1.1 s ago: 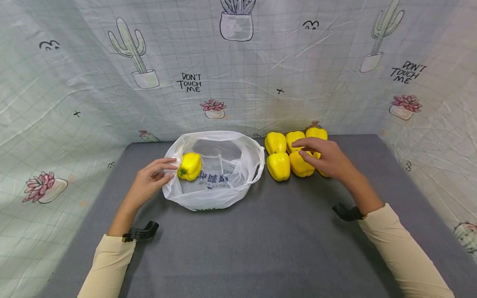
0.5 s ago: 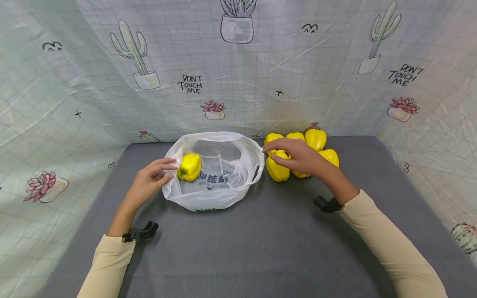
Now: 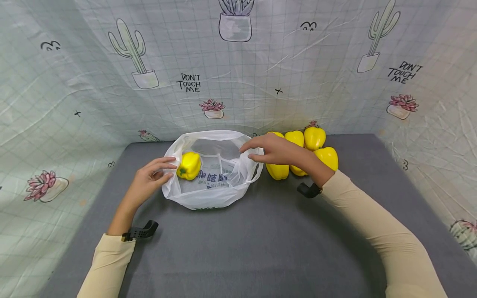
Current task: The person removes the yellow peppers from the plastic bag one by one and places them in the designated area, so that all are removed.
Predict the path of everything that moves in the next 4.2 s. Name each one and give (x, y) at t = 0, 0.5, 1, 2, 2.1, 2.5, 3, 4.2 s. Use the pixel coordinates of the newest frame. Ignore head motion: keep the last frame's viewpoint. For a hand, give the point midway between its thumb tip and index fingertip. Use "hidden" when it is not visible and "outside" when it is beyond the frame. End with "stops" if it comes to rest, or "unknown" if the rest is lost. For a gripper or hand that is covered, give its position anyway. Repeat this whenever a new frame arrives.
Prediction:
yellow bell pepper: (189, 166) (189, 166) (189, 166) (190, 152) (195, 152) (206, 148) (217, 149) (236, 148)
left hand: (172, 173) (172, 173) (172, 173) (171, 163) stops
right hand: (244, 155) (215, 154) (189, 162) (185, 154) (189, 155) (201, 153) (216, 157) (233, 156)

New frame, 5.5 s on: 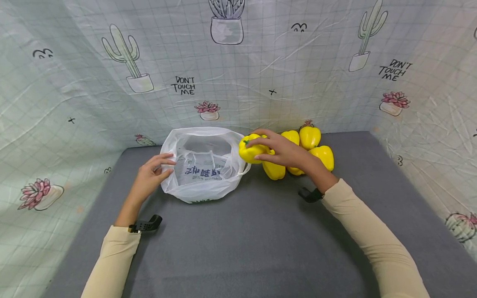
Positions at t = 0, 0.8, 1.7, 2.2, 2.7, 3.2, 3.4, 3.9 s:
yellow bell pepper: (253, 149) (269, 154) (293, 168) (301, 177) (312, 179) (320, 182) (322, 182) (328, 185)
right hand: (251, 154) (266, 155) (290, 164) (300, 172) (310, 174) (319, 175) (320, 176) (326, 178)

